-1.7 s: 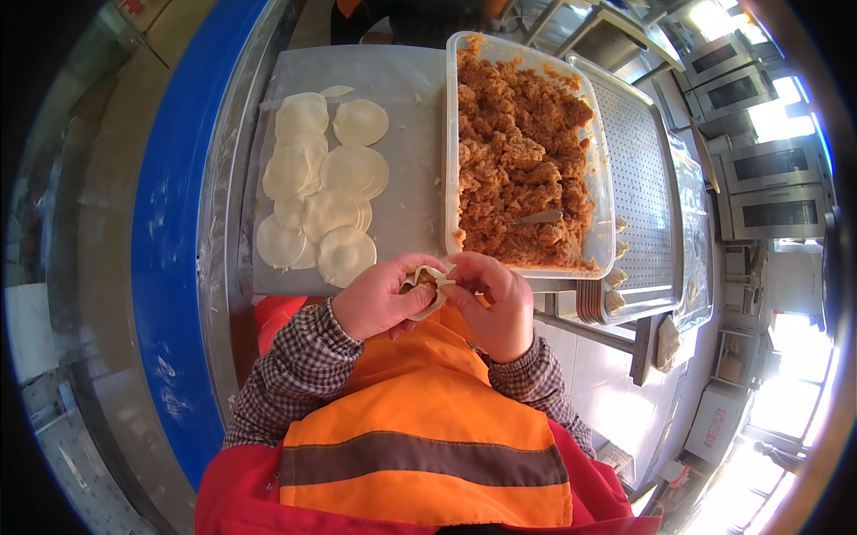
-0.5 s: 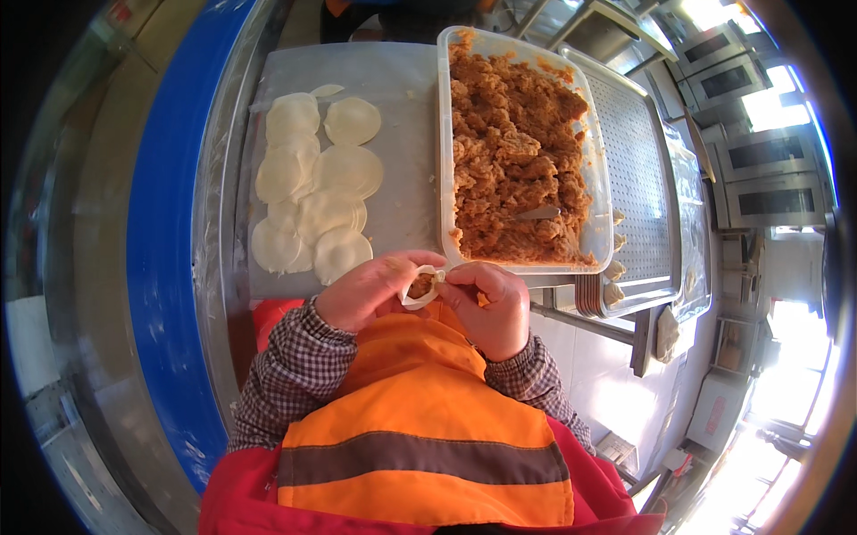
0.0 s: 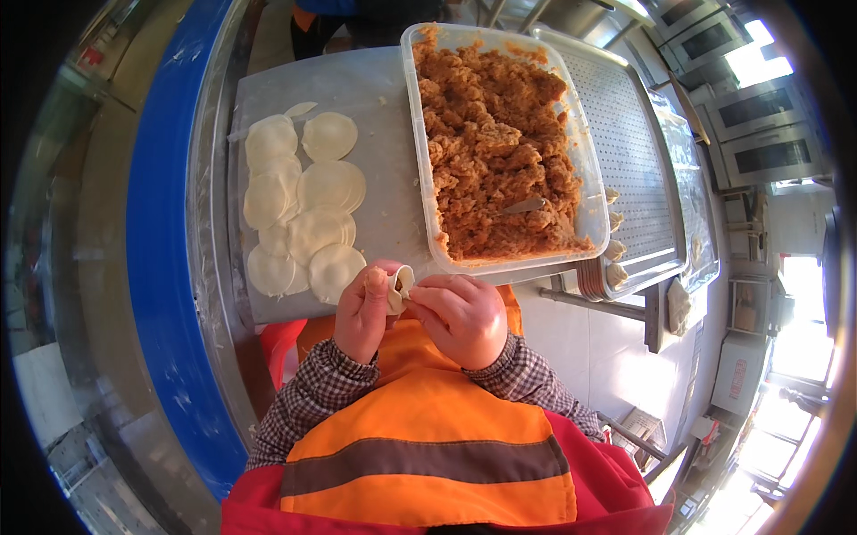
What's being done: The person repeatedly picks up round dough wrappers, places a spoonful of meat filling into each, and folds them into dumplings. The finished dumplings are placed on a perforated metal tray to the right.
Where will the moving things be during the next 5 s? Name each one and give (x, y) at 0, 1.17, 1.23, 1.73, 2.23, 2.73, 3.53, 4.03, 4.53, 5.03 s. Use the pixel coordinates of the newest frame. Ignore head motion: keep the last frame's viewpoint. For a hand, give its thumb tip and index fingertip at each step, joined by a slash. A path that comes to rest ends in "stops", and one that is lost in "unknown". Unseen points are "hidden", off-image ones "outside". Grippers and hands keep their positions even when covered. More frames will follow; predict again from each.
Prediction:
dough wrapper with meat filling (dumpling): (399, 288) (395, 304) (392, 305) (394, 309) (399, 292) (621, 170) (606, 173) stops
metal fork: (522, 206) (522, 206) (522, 206) (522, 206) (522, 206) (522, 206) (522, 206) (524, 217) (541, 231) (513, 237)
left hand: (374, 269)/(407, 277) (409, 288)/(409, 290) (409, 291)/(408, 291) (392, 285)/(401, 294) (373, 251)/(407, 275) (368, 224)/(416, 236) (319, 181)/(328, 163) (330, 265)/(331, 257) (335, 302)/(335, 294) (285, 275)/(309, 248)
right hand: (416, 301)/(419, 284) (417, 315)/(421, 303) (417, 318)/(421, 307) (412, 321)/(415, 312) (419, 323)/(423, 279) (619, 176)/(623, 162) (546, 221)/(546, 182) (522, 218)/(520, 215) (554, 236)/(550, 229) (516, 237)/(510, 234)

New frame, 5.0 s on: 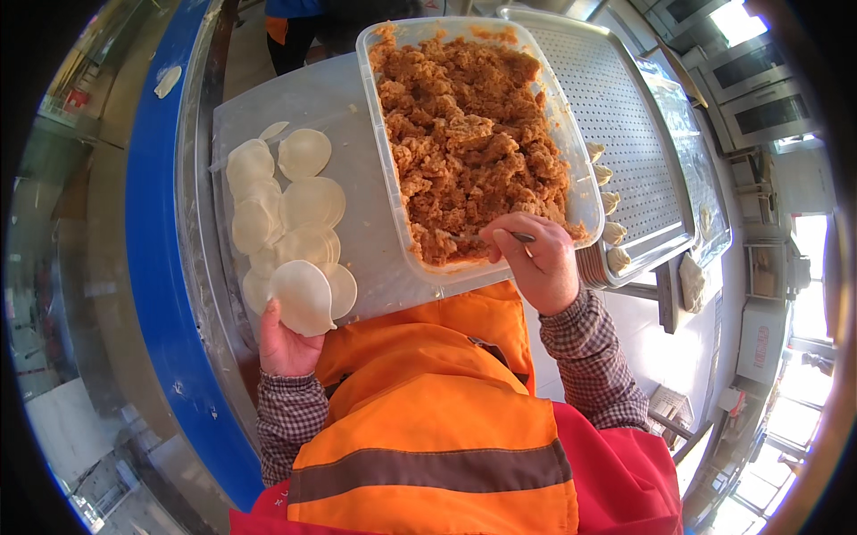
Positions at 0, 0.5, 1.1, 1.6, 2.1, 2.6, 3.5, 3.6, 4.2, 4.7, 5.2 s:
round dough wrapper (dumpling): (303, 297) (338, 289) (407, 221) (414, 220) (387, 254) (398, 242) (396, 296) (397, 302) (398, 314) (395, 308) (397, 294)
metal fork: (490, 237) (491, 251) (551, 210) (530, 207) (522, 204) (510, 217) (500, 191) stops
left hand: (271, 299)/(292, 269) (307, 279)/(330, 264) (409, 224)/(414, 203) (419, 217)/(420, 200) (393, 246)/(394, 220) (407, 238)/(405, 219) (414, 294)/(415, 264) (414, 299)/(415, 270) (413, 298)/(422, 280) (407, 298)/(420, 275) (407, 296)/(418, 273)
right hand: (495, 236)/(488, 233) (496, 247)/(490, 247) (600, 186)/(576, 196) (609, 194)/(587, 198) (562, 197)/(555, 200) (543, 223)/(543, 220) (424, 279)/(430, 269) (429, 286)/(432, 274) (426, 290)/(426, 277) stops

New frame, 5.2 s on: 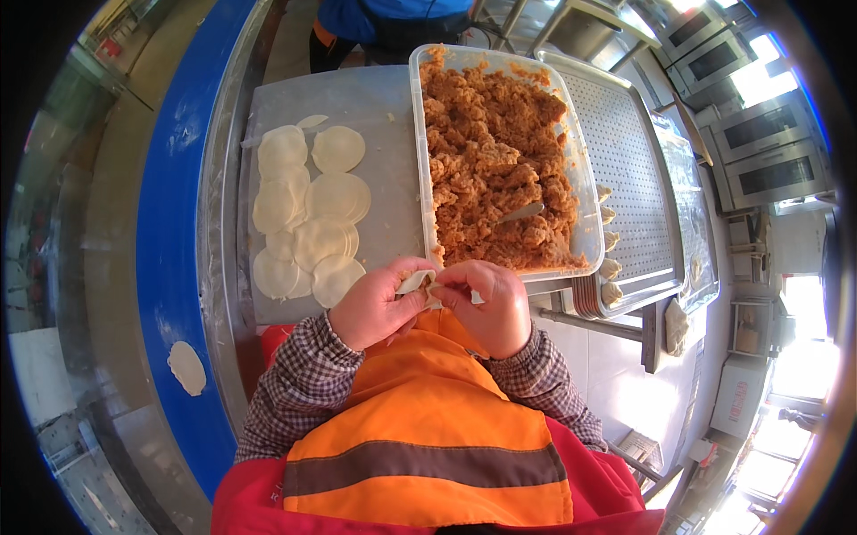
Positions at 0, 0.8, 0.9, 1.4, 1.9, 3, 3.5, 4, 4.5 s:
round dough wrapper (dumpling): (419, 288) (423, 282) (413, 279) (401, 288) (396, 291) (395, 291) (417, 287) (617, 167) (596, 170)
left hand: (423, 294)/(434, 276) (401, 249)/(439, 261) (381, 245)/(422, 259) (378, 258)/(411, 277) (392, 267)/(402, 273) (415, 276)/(419, 290) (401, 241)/(426, 273) (349, 216)/(395, 223) (320, 286)/(316, 269)
right hand: (441, 294)/(445, 277) (442, 292)/(448, 284) (431, 292)/(437, 284) (418, 300)/(423, 283) (418, 299)/(422, 284) (421, 316)/(427, 304) (430, 323)/(438, 274) (611, 173)/(618, 160) (591, 167)/(596, 145)

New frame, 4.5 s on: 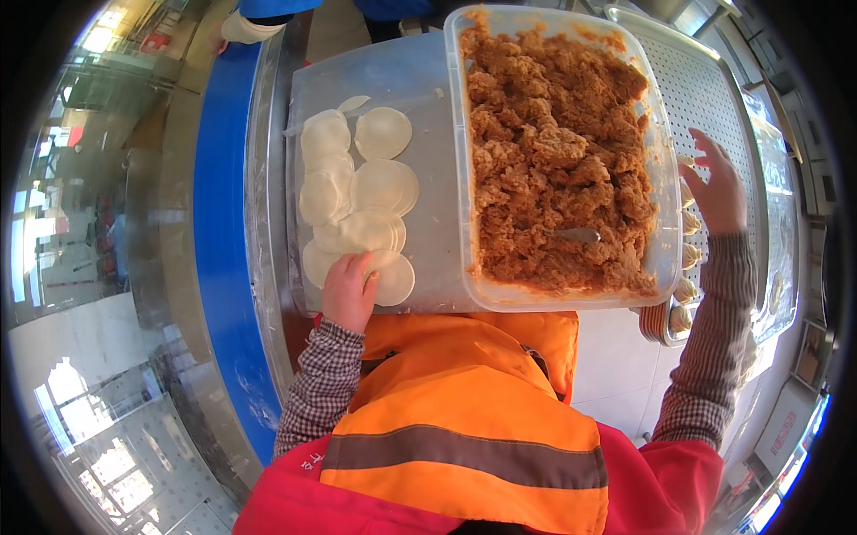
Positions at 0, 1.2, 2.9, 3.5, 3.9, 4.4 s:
round dough wrapper (dumpling): (390, 278) (393, 291) (502, 224) (474, 251) (445, 299) (441, 325)
metal fork: (576, 235) (583, 276) (663, 274) (609, 225) (592, 217) (592, 217)
left hand: (373, 273)/(369, 256) (373, 272)/(398, 256) (512, 218)/(515, 189) (462, 226)/(479, 210) (453, 297)/(463, 259) (458, 322)/(469, 296)
right hand: (685, 162)/(691, 134) (566, 275)/(568, 271) (698, 284)/(685, 279) (598, 222)/(602, 217) (503, 294)/(505, 281) (476, 313)/(481, 301)

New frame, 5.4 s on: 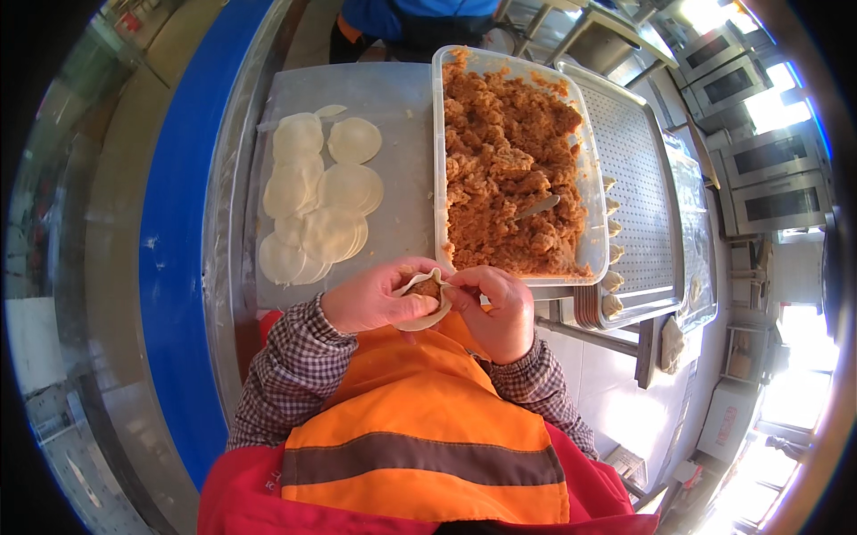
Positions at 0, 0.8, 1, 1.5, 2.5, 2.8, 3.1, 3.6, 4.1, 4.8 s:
round dough wrapper (dumpling): (422, 298) (414, 282) (419, 289) (419, 290) (405, 286) (401, 292) (405, 298) (399, 293) (409, 297) (615, 162)
left hand: (432, 296)/(449, 277) (421, 278)/(437, 267) (423, 288)/(439, 278) (418, 291)/(443, 283) (388, 262)/(413, 278) (400, 269)/(416, 283) (406, 271)/(415, 281) (408, 266)/(415, 282) (407, 251)/(416, 291) (335, 210)/(376, 225)
right hand: (447, 294)/(454, 280) (448, 290)/(453, 282) (444, 295)/(449, 284) (440, 295)/(446, 284) (422, 296)/(428, 285) (422, 302)/(428, 288) (420, 304)/(427, 290) (421, 311)/(426, 297) (418, 318)/(420, 302) (610, 169)/(616, 154)

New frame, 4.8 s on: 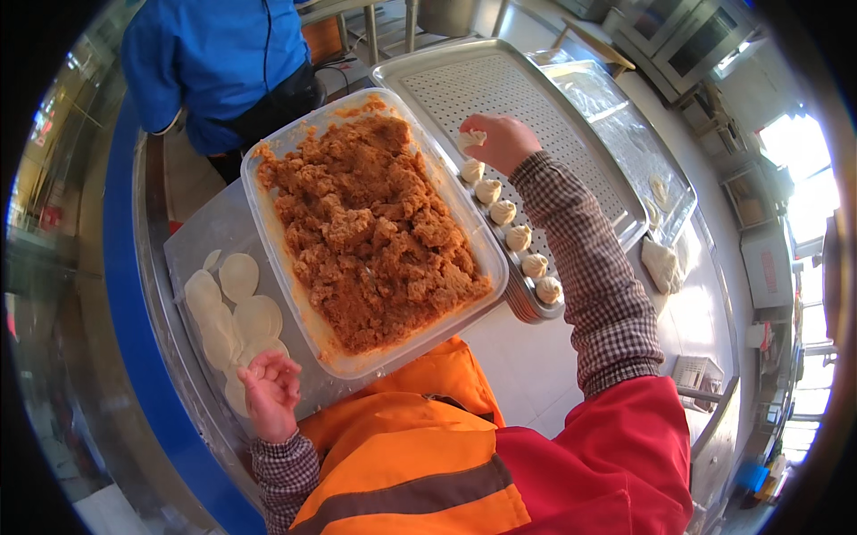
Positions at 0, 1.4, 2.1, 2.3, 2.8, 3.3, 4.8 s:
round dough wrapper (dumpling): (471, 138) hidden hidden hidden hidden hidden (400, 155)
round dough wrapper: (220, 344) (220, 344) (228, 336) (225, 340) (218, 378) (242, 371) (306, 347)
metal fork: (374, 278) (383, 303) (394, 313) (393, 314) (375, 319) (365, 332) (372, 310)
left hand: (234, 368)/(276, 353) (258, 360)/(254, 355) (216, 337)/(211, 330) (214, 341)/(207, 335) (193, 386)/(202, 366) (221, 381)/(228, 357) (298, 345)/(305, 324)
right hand: (468, 149)/(468, 128) (395, 301)/(391, 290) (399, 310)/(396, 299) (397, 311)/(395, 300) (397, 316)/(391, 308) (367, 334)/(368, 328) (432, 279)/(420, 292)

